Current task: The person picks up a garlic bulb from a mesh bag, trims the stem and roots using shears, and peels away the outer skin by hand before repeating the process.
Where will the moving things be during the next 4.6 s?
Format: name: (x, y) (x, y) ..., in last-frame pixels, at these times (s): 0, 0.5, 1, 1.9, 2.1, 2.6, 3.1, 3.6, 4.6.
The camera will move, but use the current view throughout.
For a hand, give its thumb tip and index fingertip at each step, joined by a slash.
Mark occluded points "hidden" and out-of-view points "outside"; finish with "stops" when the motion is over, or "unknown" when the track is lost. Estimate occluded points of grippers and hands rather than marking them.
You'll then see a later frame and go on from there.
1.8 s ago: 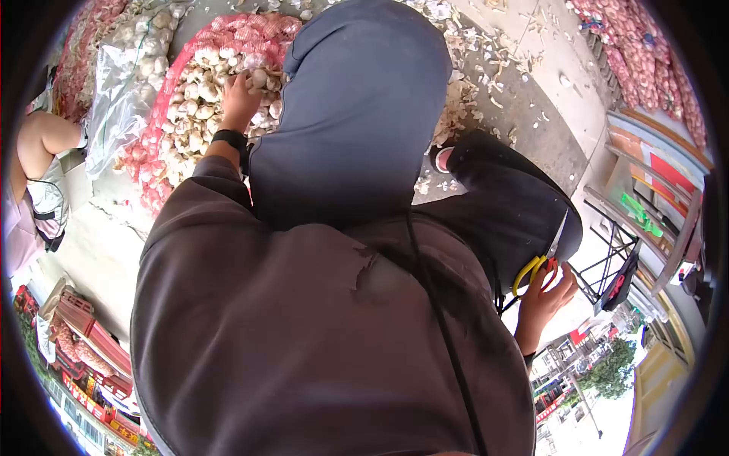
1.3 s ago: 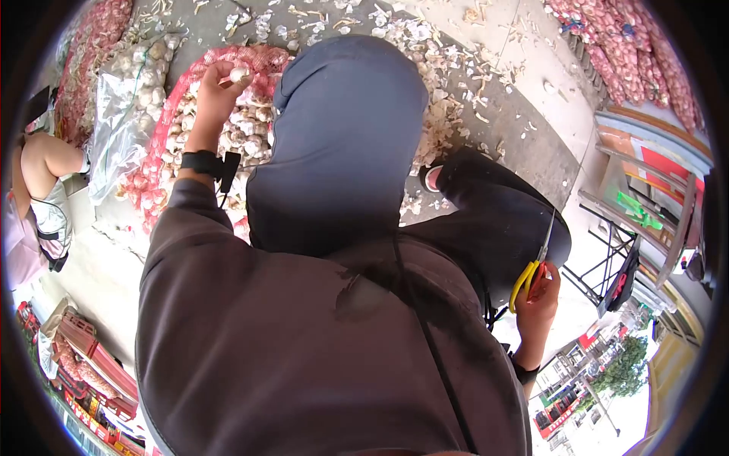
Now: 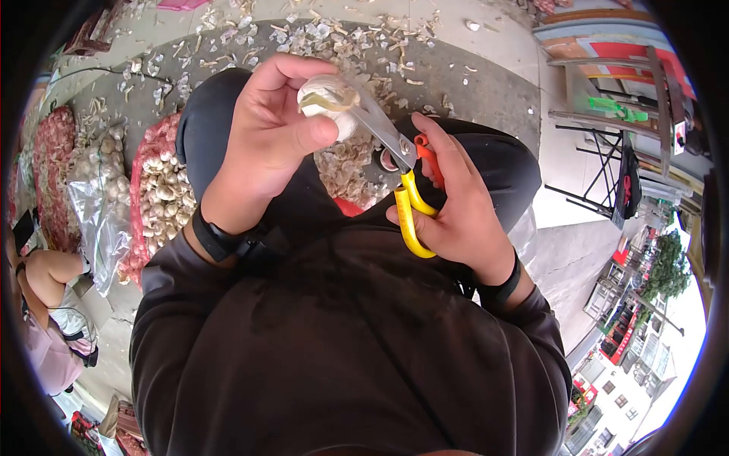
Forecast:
shears with yellow and orange handles: (408, 165) (507, 128) (520, 197) stops
white garlic bulb: (328, 106) (345, 102) (370, 110) (434, 128) (416, 128) (404, 114) (419, 124) (432, 112) (419, 134)
left hand: (330, 130)/(327, 66) (341, 105)/(355, 68) (378, 132)/(379, 73) (426, 116)/(441, 108) (401, 95)/(421, 105) (426, 128)/(411, 94) (405, 112)/(421, 98) (409, 121)/(414, 104) (409, 112)/(401, 125)
right hand: (398, 210)/(420, 119) (476, 136)/(503, 112) (512, 214)/(536, 194) (437, 123)/(437, 103) (427, 118)/(420, 104) (431, 105)/(424, 94) (434, 129)/(421, 87) (413, 129)/(428, 91) (396, 150)/(409, 116)

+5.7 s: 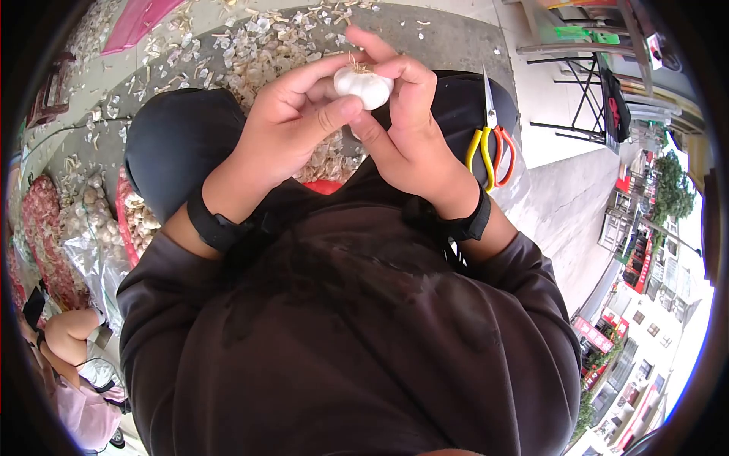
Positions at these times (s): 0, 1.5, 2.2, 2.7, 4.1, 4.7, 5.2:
shears with yellow and orange handles: (492, 129) (388, 103) (375, 108) (383, 103) (470, 164) stops
white garlic bulb: (363, 87) (320, 72) (318, 74) (314, 85) (407, 154) hidden hidden
left hand: (352, 108)/(358, 59) (311, 100)/(308, 52) (314, 88)/(315, 61) (273, 64)/(324, 63) (387, 172)/(417, 109) (340, 130)/(364, 106) (329, 115)/(342, 96)
right hand: (351, 114)/(375, 73) (371, 155)/(409, 78) (364, 132)/(392, 103) (363, 136)/(398, 91) (418, 193)/(432, 144) (481, 221)/(476, 215) (506, 165)/(495, 160)

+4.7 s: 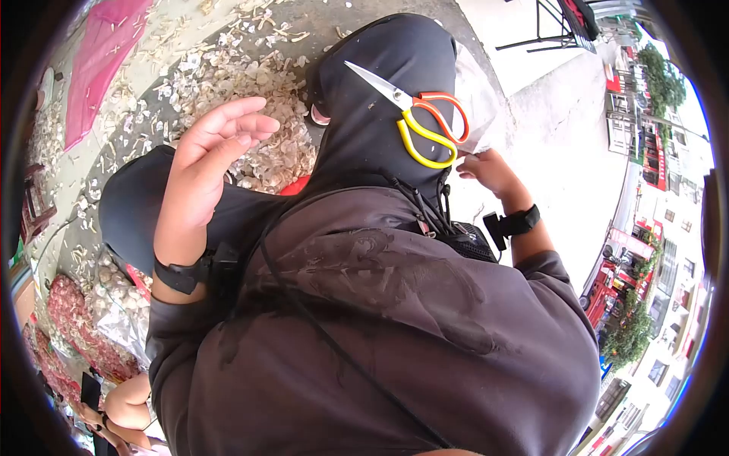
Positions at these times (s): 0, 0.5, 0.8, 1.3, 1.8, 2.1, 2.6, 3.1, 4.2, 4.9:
shears with yellow and orange handles: (412, 111) (412, 111) (412, 111) (412, 111) (415, 107) (409, 107) (348, 75) (286, 102) (425, 67) (413, 64)
small white garlic bulb: hidden hidden hidden hidden hidden (167, 255) (68, 216) (172, 89) (187, 98) (237, 102)
left hand: (242, 135)/(259, 102) (233, 125)/(242, 101) (162, 128)/(169, 97) (178, 252)/(174, 247) (182, 258)/(175, 261) (174, 253)/(171, 263) (70, 234)/(55, 203) (156, 115)/(168, 56) (175, 106)/(185, 65) (250, 126)/(234, 71)
right hand: (462, 162)/(455, 158) (472, 95)/(458, 94) (475, 107)/(469, 105) (442, 134)/(438, 135) (426, 130)/(423, 89) (426, 139)/(415, 94) (346, 130)/(321, 44) (298, 155)/(266, 62) (435, 87)/(438, 48) (227, 130)/(244, 108)

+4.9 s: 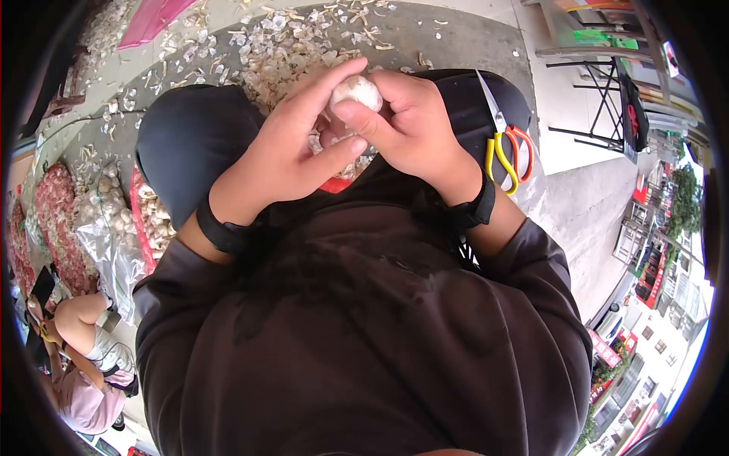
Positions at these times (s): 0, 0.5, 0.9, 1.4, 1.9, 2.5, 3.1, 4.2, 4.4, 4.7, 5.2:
small white garlic bulb: (355, 99) (335, 119) (342, 97) (328, 87) (339, 112) (328, 103) (337, 94) (331, 114) (331, 117) (375, 139) (505, 253)
left hand: (361, 129)/(366, 68) (327, 83)/(359, 88) (343, 91)/(346, 74) (326, 78)/(336, 61) (339, 111)/(352, 87) (305, 76)/(327, 75) (320, 97)/(322, 91) (348, 109)/(352, 120) (349, 119)/(347, 133) (348, 135)/(332, 152) (329, 109)/(325, 129)
right hand: (336, 120)/(354, 106) (321, 140)/(341, 114) (332, 122)/(350, 101) (328, 124)/(347, 103) (338, 112)/(357, 98) (335, 102)/(332, 79) (349, 98)/(332, 76) (363, 119)/(355, 91) (367, 118)/(356, 81) (389, 152)/(378, 124) (495, 259)/(492, 259)

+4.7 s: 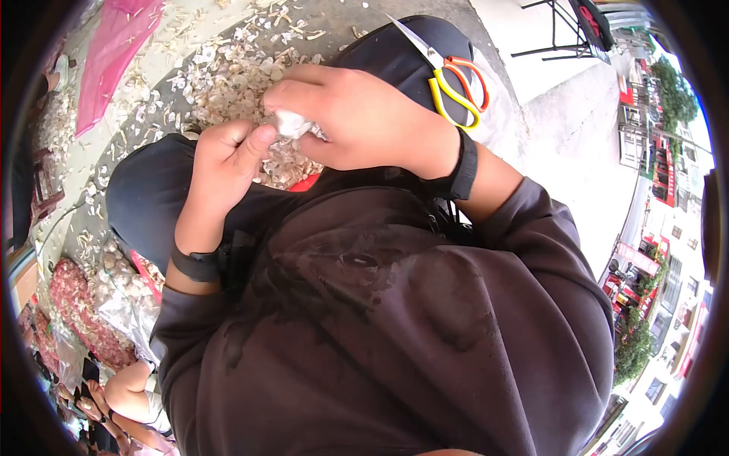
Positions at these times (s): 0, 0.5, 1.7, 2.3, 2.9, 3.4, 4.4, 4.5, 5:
shears with yellow and orange handles: (443, 70) (443, 70) (443, 70) (437, 72) (451, 74) (452, 68) (453, 74) (458, 70) (312, 64)
small white garlic bulb: (293, 122) (494, 190) hidden hidden hidden hidden hidden hidden hidden
large brownish garlic bulb: hidden hidden hidden hidden hidden hidden (162, 274) (162, 272) (65, 207)
left hand: (268, 130)/(266, 152) (237, 114)/(246, 134) (206, 237)/(201, 235) (204, 212)/(196, 208) (209, 199)/(208, 199) (197, 224)/(187, 228) (177, 259)/(168, 260) (174, 257)/(161, 261) (43, 225)/(47, 185)
right hand: (307, 129)/(280, 108) (486, 199)/(483, 200) (499, 173)/(498, 173) (426, 69)/(418, 44) (457, 88)/(437, 53) (458, 87)/(438, 50) (451, 98)/(445, 53) (455, 97)/(445, 52) (305, 114)/(277, 32)

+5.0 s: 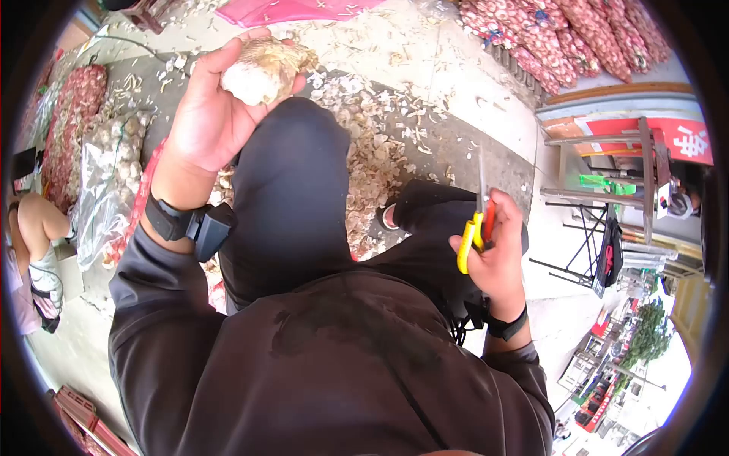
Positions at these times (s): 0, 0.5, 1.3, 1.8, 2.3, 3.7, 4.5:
shears with yellow and orange handles: (478, 217) (441, 210) (431, 198) (529, 234) (512, 250) (518, 250) (518, 250)
large brownish garlic bulb: (260, 73) (405, 132) (411, 152) (418, 163) (418, 170) (413, 179) (407, 167)
left hand: (227, 44)/(270, 31) (383, 108)/(413, 92) (406, 146)/(417, 120) (413, 158)/(431, 128) (429, 196)/(433, 148) (412, 154)/(420, 148) (415, 142)/(411, 150)
right hand: (453, 238)/(493, 193) (433, 245)/(464, 193) (416, 209)/(432, 184) (516, 236)/(535, 226) (514, 262)/(531, 250) (434, 181)/(416, 177) (406, 186)/(413, 171)

